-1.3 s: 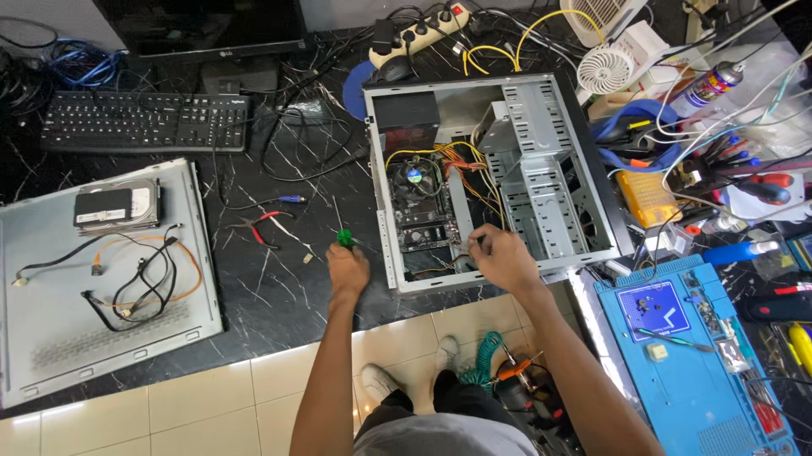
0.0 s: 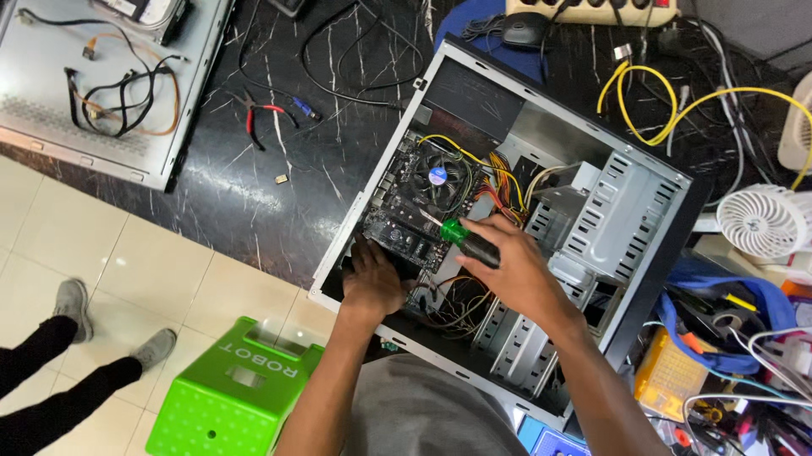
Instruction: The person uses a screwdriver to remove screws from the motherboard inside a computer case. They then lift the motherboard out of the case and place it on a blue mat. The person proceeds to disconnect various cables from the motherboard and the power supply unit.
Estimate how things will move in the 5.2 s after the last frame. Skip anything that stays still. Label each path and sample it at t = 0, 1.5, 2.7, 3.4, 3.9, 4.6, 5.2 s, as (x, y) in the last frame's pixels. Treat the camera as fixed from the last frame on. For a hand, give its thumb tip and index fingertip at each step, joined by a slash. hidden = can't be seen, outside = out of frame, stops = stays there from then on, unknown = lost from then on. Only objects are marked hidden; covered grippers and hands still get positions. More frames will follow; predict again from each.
green and black screwdriver: (459, 236) (392, 224) (385, 229) (378, 227) (377, 230) (377, 235) (373, 241)
left hand: (416, 284)/(369, 242) (428, 268)/(374, 242) (425, 266)/(375, 241) (423, 261)/(375, 239) (421, 260)/(375, 239) (423, 257)/(378, 235) (418, 245)/(374, 228)
right hand: (463, 255)/(460, 218) (389, 235)/(388, 211) (387, 239)/(385, 216) (381, 240)/(374, 214) (379, 241)/(372, 216) (376, 246)/(370, 220) (356, 242)/(368, 212)

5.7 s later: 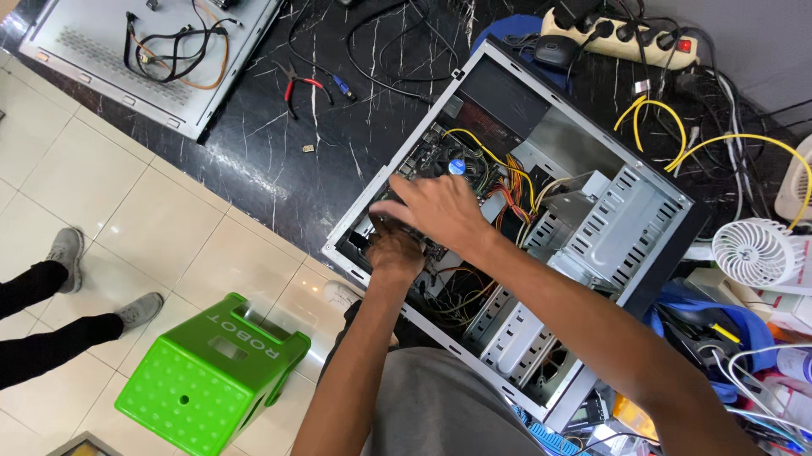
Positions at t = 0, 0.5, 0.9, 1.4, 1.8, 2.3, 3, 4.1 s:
green and black screwdriver: (391, 203) (387, 200) (386, 200) (391, 201) (384, 209) (389, 203) (388, 209) (421, 199)
left hand: (428, 245)/(384, 220) (423, 244)/(389, 222) (419, 244)/(389, 223) (420, 242)/(387, 224) (416, 231)/(379, 222) (419, 236)/(387, 220) (394, 219)/(386, 231) (425, 249)/(385, 225)
right hand: (377, 207)/(402, 188) (392, 209)/(387, 187) (373, 207)/(380, 189) (391, 210)/(384, 189) (378, 225)/(373, 193) (385, 211)/(378, 190) (376, 229)/(376, 190) (428, 196)/(430, 187)

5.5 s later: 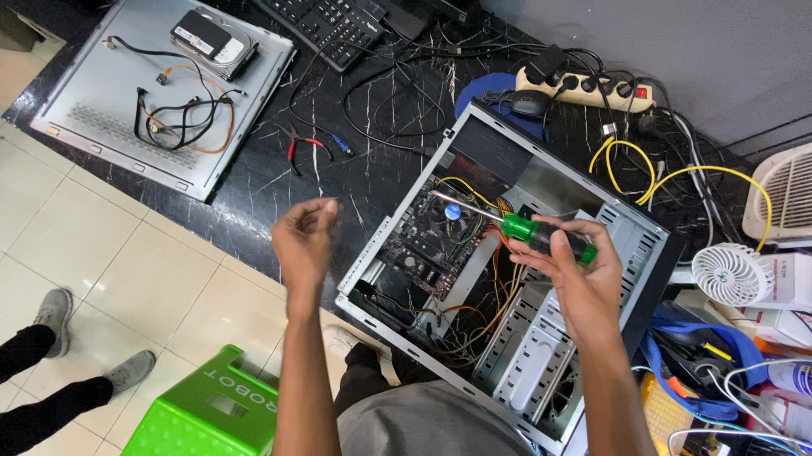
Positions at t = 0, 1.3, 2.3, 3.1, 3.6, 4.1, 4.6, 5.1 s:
green and black screwdriver: (523, 229) (617, 241) (612, 228) (554, 198) (551, 199) (549, 200) (535, 194) (540, 193)
left hand: (336, 202)/(335, 201) (436, 193)/(424, 189) (457, 210)/(473, 191) (467, 213)/(464, 198) stops
right hand: (558, 234)/(562, 227) (635, 263)/(650, 252) (630, 246)/(637, 238) (549, 205)/(559, 198) (545, 205)/(556, 198) (545, 206)/(554, 199) (520, 199)/(533, 192) (524, 193)/(541, 167)

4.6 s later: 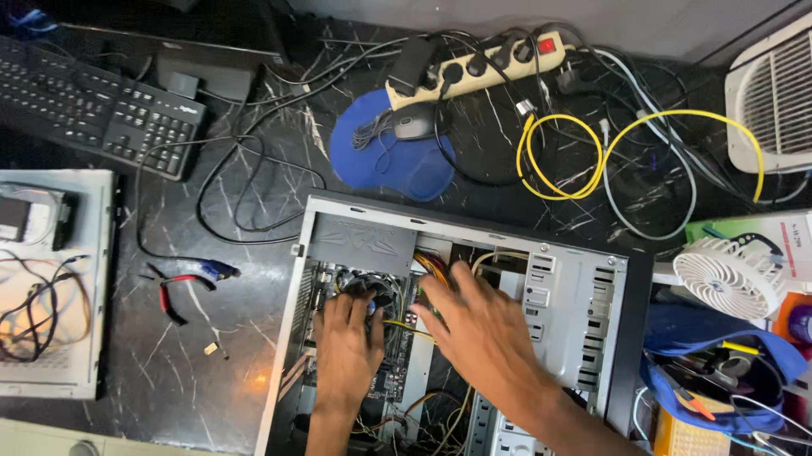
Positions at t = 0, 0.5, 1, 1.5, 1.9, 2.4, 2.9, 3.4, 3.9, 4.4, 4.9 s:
green and black screwdriver: (434, 291) (437, 297) (440, 303) (445, 306) (433, 312) (426, 311) (423, 302) (433, 302) (432, 314) (442, 307) (445, 322)
left hand: (377, 313)/(373, 292) (379, 315)/(374, 296) (413, 322)/(408, 295) (421, 304)/(423, 274) (439, 295)/(424, 267) (421, 275)/(421, 275) (425, 274)/(421, 279) (425, 275)/(419, 278) (432, 280)/(420, 279) (422, 269)/(420, 274) (425, 274)/(421, 278)
right hand: (416, 308)/(430, 289) (413, 308)/(426, 256) (433, 302)/(431, 286) (422, 305)/(439, 283) (421, 290)/(434, 274) (405, 320)/(415, 285) (412, 297)/(407, 279) (412, 302)/(426, 285) (430, 324)/(421, 288) (435, 305)/(434, 281) (437, 315)/(434, 298)

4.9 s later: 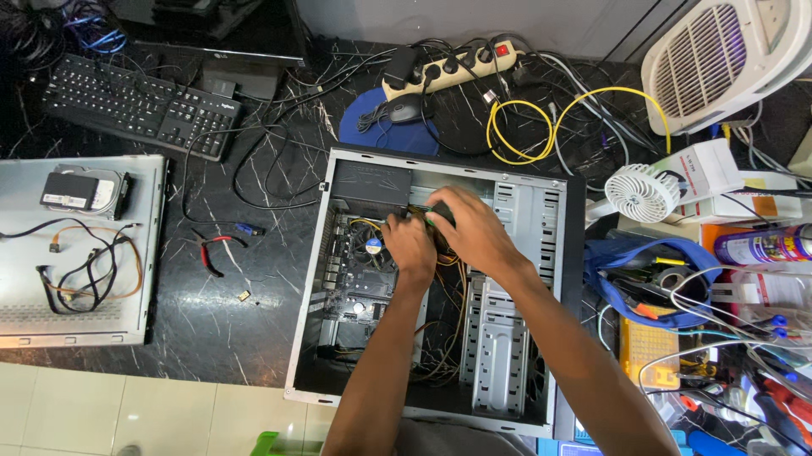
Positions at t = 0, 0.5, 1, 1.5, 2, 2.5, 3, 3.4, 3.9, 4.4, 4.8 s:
green and black screwdriver: (438, 215) (505, 224) (461, 271) (410, 319) (289, 317) (285, 248) (304, 244) (299, 240) (296, 250) stops
left hand: (422, 227)/(418, 230) (409, 226)/(416, 214) (237, 306)/(233, 295) (269, 312)/(259, 302) (268, 333)/(282, 334) (288, 241)/(268, 237) (315, 243)/(284, 231) (295, 244)/(270, 243) (324, 276)/(320, 256) (311, 290)/(304, 240) (314, 289)/(310, 246)
right hand: (432, 215)/(429, 203) (537, 214)/(541, 205) (458, 298)/(460, 277) (368, 354)/(393, 305) (234, 377)/(267, 322) (353, 330)/(363, 307) (408, 315)/(419, 298) (402, 264)/(423, 262) (415, 248)/(418, 262) (410, 244)/(415, 270) (420, 240)/(421, 254)

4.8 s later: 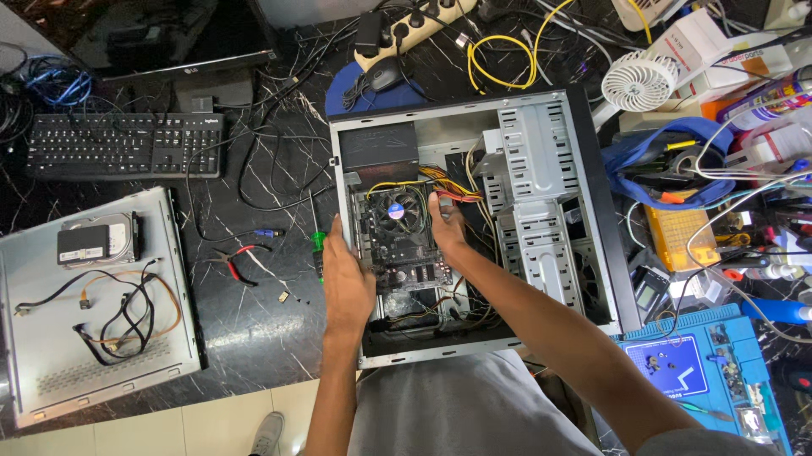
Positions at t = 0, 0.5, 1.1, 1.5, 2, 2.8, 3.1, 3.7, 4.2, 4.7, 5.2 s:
black motherboard with CPU fan: (401, 238) (410, 248) (422, 260) (437, 266) (450, 269) (441, 275) (435, 266) stops
left hand: (353, 254)/(338, 214) (355, 244)/(334, 216) (398, 245)/(371, 240) (395, 232)/(400, 255) (451, 301)/(442, 292) (382, 241)/(392, 212) (324, 225)/(323, 196) (340, 239)/(326, 205) stops
right hand: (433, 195)/(437, 211) (446, 193)/(453, 203) (453, 185)/(467, 206) (434, 188)/(454, 203) (437, 198)/(458, 223) (440, 233)/(452, 218) (382, 279)/(381, 273) (361, 281)/(367, 274) (368, 286)/(363, 284) stops

